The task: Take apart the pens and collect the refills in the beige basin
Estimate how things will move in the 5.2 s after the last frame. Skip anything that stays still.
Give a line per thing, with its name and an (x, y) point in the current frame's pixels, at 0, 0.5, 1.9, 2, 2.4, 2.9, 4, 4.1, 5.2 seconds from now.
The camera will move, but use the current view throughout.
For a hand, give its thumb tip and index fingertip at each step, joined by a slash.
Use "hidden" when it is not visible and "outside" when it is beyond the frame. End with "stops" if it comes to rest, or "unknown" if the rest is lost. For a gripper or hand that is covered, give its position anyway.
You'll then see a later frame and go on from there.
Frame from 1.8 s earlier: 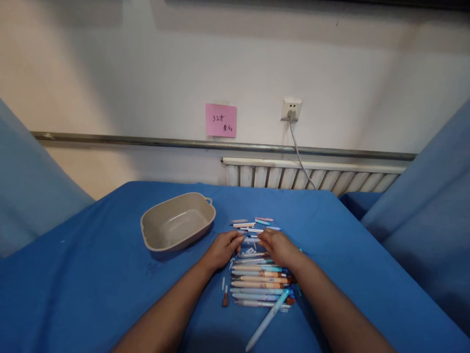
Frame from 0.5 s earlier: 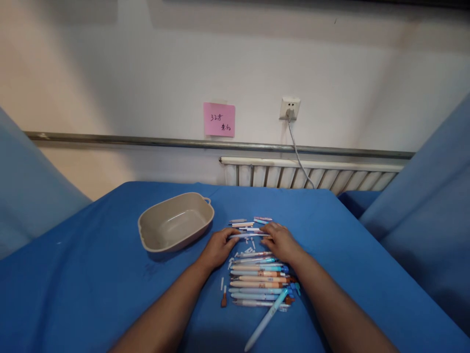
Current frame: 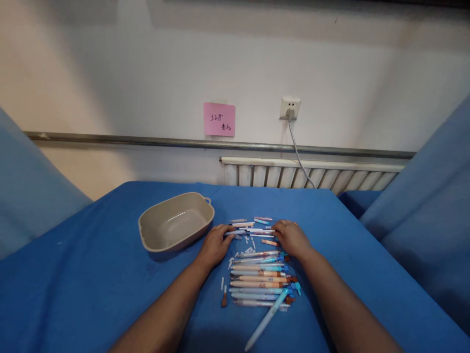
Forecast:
pale pen with brown end: (254, 255) (254, 255) (250, 239) (250, 238) (250, 236) (249, 237) (249, 237) (248, 235) hidden
left hand: (234, 236)/(237, 233) (236, 242)/(238, 240) (246, 240)/(249, 241) (245, 240)/(247, 243) (244, 238)/(246, 239) (245, 240)/(247, 228) (240, 233)/(241, 245) (237, 230)/(237, 245) (236, 233)/(236, 233)
right hand: (273, 232)/(271, 232) (268, 253)/(264, 250) (260, 240)/(256, 243) (260, 240)/(255, 240) (259, 238)/(255, 238) (260, 237)/(256, 238) (260, 237)/(256, 237) (261, 236)/(257, 236) (273, 235)/(274, 239)

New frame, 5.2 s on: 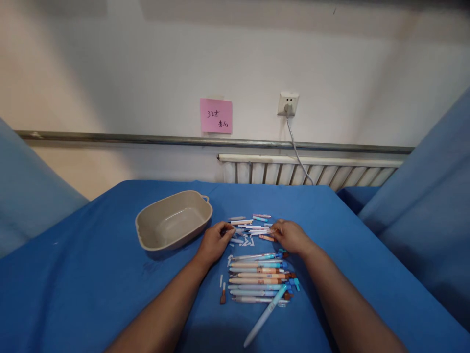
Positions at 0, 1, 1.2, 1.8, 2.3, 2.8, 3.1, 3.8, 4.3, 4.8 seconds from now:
white printed pen: (253, 256) (253, 256) (256, 255) (252, 252) (250, 240) (251, 236) (249, 235) (252, 235) (251, 234) (242, 236)
left hand: (234, 231)/(234, 231) (240, 238)/(240, 238) (250, 260)/(250, 257) (246, 253)/(246, 254) (245, 236)/(243, 250) (242, 233)/(242, 225) (236, 228)/(239, 225) (245, 238)/(248, 242) (241, 234)/(242, 239) (240, 235)/(240, 239)
right hand: (271, 232)/(272, 236) (269, 233)/(266, 232) (266, 233)/(261, 232) (260, 255)/(257, 249) (256, 241)/(254, 244) (258, 240)/(254, 239) (260, 238)/(255, 237) (258, 238)/(254, 237) (258, 236)/(254, 236) (267, 227)/(266, 226)

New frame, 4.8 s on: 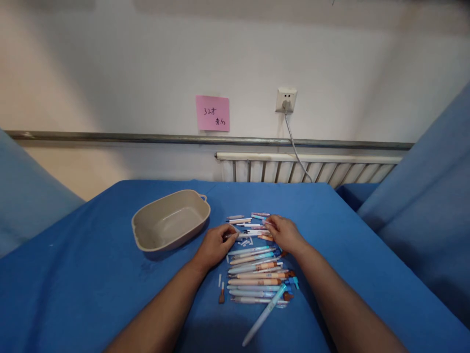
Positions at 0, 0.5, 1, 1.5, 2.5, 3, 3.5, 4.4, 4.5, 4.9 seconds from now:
light blue pen with teal end: (251, 251) (251, 251) (251, 251) (253, 250) (254, 251) (252, 248) (248, 237) (249, 237) (245, 235) (239, 237)
left hand: (239, 235)/(239, 238) (233, 229)/(233, 230) (236, 235)/(237, 235) (244, 258)/(250, 251) (246, 258)/(251, 253) (246, 253)/(249, 248) (244, 237)/(245, 233) (243, 238)/(246, 238) (240, 236)/(243, 235) (237, 238)/(240, 235)
right hand: (266, 226)/(265, 224) (263, 239)/(266, 241) (264, 232)/(263, 230) (261, 239)/(258, 240) (260, 238)/(258, 239) (256, 241)/(254, 240) (254, 239)/(250, 240) (258, 238)/(258, 239) (263, 236)/(263, 238) (269, 236)/(266, 232)

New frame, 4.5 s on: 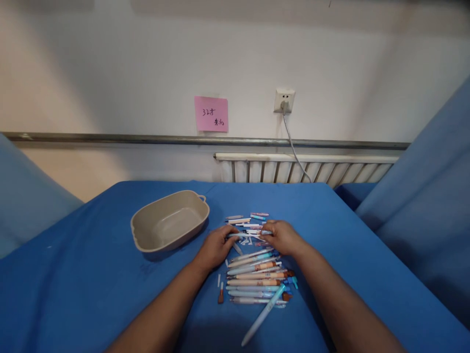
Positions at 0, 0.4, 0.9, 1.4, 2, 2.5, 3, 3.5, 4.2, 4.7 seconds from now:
pale blue printed pen: (251, 255) (251, 255) (251, 255) (252, 259) (253, 256) (249, 253) (248, 253) (249, 250) (245, 242) (252, 249)
left hand: (238, 237)/(242, 236) (236, 239)/(239, 236) (240, 245)/(242, 246) (243, 263)/(246, 262) (245, 260)/(249, 258) (242, 254)/(244, 244) (244, 257)/(246, 250) (244, 250)/(246, 251) (233, 236)/(238, 239) (245, 250)/(246, 246)
right hand: (261, 236)/(262, 238) (267, 236)/(265, 232) (263, 232)/(259, 232) (266, 248)/(261, 247) (261, 260)/(254, 254) (259, 252)/(252, 250) (257, 253)/(253, 252) (259, 250)/(255, 250) (265, 243)/(262, 243) (262, 249)/(259, 248)

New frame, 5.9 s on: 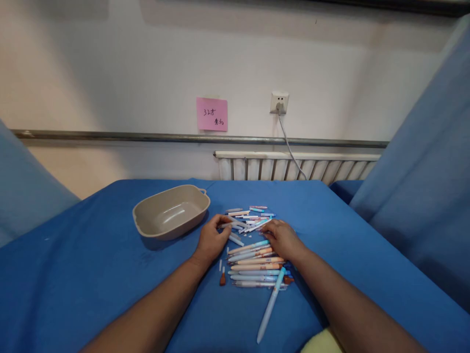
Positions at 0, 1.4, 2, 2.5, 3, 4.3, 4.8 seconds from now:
peach pen: (248, 247) (249, 234) (250, 236) (249, 238) (247, 236) hidden hidden
light blue pen: (248, 253) (248, 253) (248, 253) (248, 253) (248, 253) (248, 240) (249, 238)
left hand: (231, 227)/(233, 224) (242, 231)/(244, 230) (238, 231)/(240, 224) (243, 240)/(247, 238) (240, 235)/(242, 236) (244, 234)/(246, 235) (245, 240)/(248, 224)
right hand: (266, 235)/(261, 232) (260, 237)/(258, 239) (262, 238)/(259, 236) (260, 240)/(255, 236) (259, 239)/(258, 240) (256, 242)/(251, 241) (258, 239)/(256, 239)

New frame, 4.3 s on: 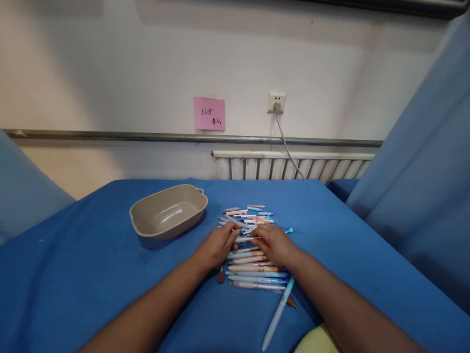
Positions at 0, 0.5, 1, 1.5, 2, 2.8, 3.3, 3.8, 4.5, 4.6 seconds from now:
peach pen with gray grip: (248, 254) (248, 254) (248, 254) (248, 254) (248, 254) (248, 249) (249, 247) (246, 235) stops
left hand: (242, 233)/(244, 234) (243, 239)/(246, 223) (236, 231)/(241, 226) (231, 226)/(234, 223) (239, 234)/(243, 229) (243, 245)/(245, 245) (245, 253)/(248, 245) (244, 238)/(247, 238) (242, 235)/(243, 223) (237, 227)/(241, 223)

